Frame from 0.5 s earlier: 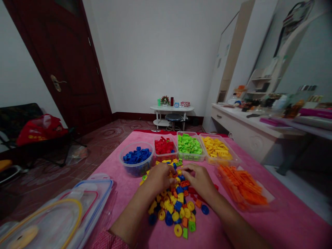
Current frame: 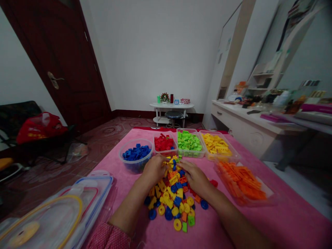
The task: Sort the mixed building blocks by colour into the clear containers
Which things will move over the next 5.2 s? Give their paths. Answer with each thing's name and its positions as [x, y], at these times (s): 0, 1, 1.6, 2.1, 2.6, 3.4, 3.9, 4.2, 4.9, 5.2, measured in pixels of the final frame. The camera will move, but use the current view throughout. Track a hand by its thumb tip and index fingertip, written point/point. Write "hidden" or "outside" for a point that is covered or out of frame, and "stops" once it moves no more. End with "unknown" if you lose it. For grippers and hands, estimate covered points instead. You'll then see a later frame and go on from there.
first handful of yellow blocks: hidden [177, 165] [196, 154] [216, 150] hidden hidden hidden hidden hidden hidden
second handful of yellow blocks: hidden hidden hidden hidden hidden [204, 180] [202, 175] [192, 174] [190, 179] [181, 175]
left hand: [166, 166]/[169, 161] [177, 160]/[173, 160] [180, 159]/[180, 160] [178, 161]/[180, 164] [178, 165]/[180, 168] [184, 185]/[185, 183] [170, 169]/[171, 164] [157, 176]/[156, 166] [169, 179]/[174, 178] [153, 167]/[157, 164]
right hand: [188, 173]/[176, 164] [178, 167]/[176, 157] [197, 150]/[195, 149] [232, 141]/[223, 141] [207, 138]/[204, 136] [209, 179]/[202, 178] [205, 176]/[199, 173] [195, 176]/[187, 169] [191, 180]/[186, 175] [183, 176]/[176, 170]

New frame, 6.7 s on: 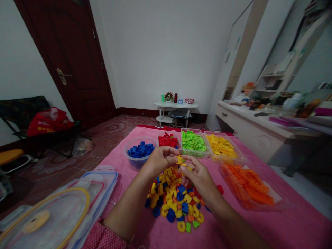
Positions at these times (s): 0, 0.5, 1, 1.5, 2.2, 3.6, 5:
second handful of yellow blocks: [182, 163] [186, 169] [217, 153] hidden hidden hidden hidden
left hand: [184, 161]/[181, 156] [185, 160]/[191, 158] [183, 160]/[186, 156] [182, 162]/[184, 159] [178, 173]/[179, 163] [186, 170]/[189, 164] [170, 169]/[173, 166]
right hand: [181, 166]/[180, 158] [186, 161]/[184, 156] [215, 148]/[216, 147] [216, 135]/[216, 132] [186, 172]/[179, 164] [190, 171]/[188, 168] [194, 185]/[191, 189]

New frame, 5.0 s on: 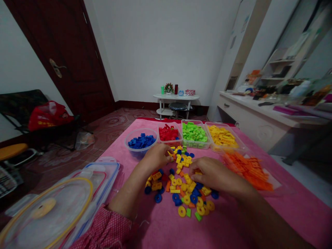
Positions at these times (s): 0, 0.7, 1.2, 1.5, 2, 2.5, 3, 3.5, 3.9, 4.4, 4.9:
third handful of yellow blocks: hidden hidden [193, 158] [186, 165] [184, 154] [182, 157] [195, 152] hidden hidden hidden hidden
left hand: [171, 159]/[173, 156] [177, 172]/[179, 167] [176, 160]/[180, 155] [175, 160]/[178, 161] [187, 152]/[180, 150] [188, 149]/[180, 155] [182, 143]/[181, 152] [182, 144]/[182, 153] [184, 146]/[183, 155] [184, 146]/[183, 155] [182, 144]/[181, 153]
right hand: [195, 174]/[192, 177] [210, 184]/[208, 178] [194, 161]/[190, 158] [187, 167]/[185, 163] [186, 153]/[184, 148] [181, 157]/[178, 153] [196, 145]/[197, 144] [233, 117]/[229, 120] [205, 149]/[206, 151] [198, 178]/[196, 174] [200, 163]/[197, 158]

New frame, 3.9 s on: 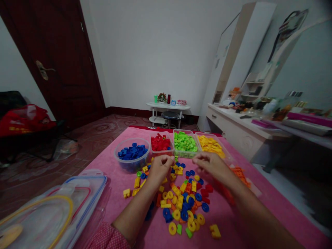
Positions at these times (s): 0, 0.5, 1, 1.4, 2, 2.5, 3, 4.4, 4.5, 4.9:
small orange blocks: hidden hidden [190, 172] [192, 175] [195, 181] [194, 206] [184, 193] [197, 172] [197, 174] [193, 177]
left hand: [175, 157]/[174, 166] [175, 157]/[174, 166] [174, 155]/[172, 164] [176, 160]/[174, 168] [169, 169]/[171, 169] [167, 192]/[170, 190] [172, 199]/[180, 190] [184, 187]/[189, 188] [182, 184]/[186, 185] [176, 176]/[180, 176]
right hand: [195, 160]/[195, 162] [188, 190]/[187, 186] [190, 175]/[188, 169] [193, 169]/[193, 166] [204, 191]/[191, 177] [199, 210]/[191, 205] [187, 196]/[180, 192] [198, 176]/[193, 175] [197, 176]/[193, 176] [193, 180]/[190, 180]

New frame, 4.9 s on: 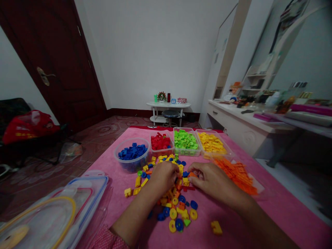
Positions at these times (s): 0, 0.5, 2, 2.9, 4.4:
small orange blocks: [192, 174] [198, 164] [184, 175] [185, 176] [186, 179]
left hand: [176, 174]/[180, 174] [207, 227]/[207, 190] [173, 177]/[177, 168] [175, 174]/[177, 169] [175, 168]/[178, 163]
right hand: [193, 177]/[190, 177] [197, 166]/[194, 163] [185, 178]/[180, 173] [186, 181]/[180, 174] [187, 182]/[180, 175]

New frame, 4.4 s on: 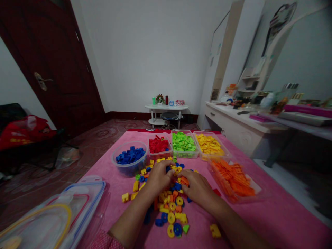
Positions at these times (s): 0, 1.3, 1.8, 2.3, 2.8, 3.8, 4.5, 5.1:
fourth handful of yellow blocks: hidden hidden hidden hidden [185, 177] [185, 170] [183, 176] [181, 175]
left hand: [173, 171]/[176, 165] [177, 171]/[177, 171] [177, 172]/[177, 174] [177, 173]/[177, 175] [177, 170]/[178, 170] [179, 172]/[178, 176] [177, 167]/[178, 163] [184, 167]/[180, 164]
right hand: [185, 185]/[178, 178] [185, 183]/[180, 180] [185, 185]/[181, 180] [185, 186]/[181, 181] [187, 179]/[181, 173] [181, 175]/[178, 171] [184, 171]/[184, 168] [182, 167]/[180, 167]

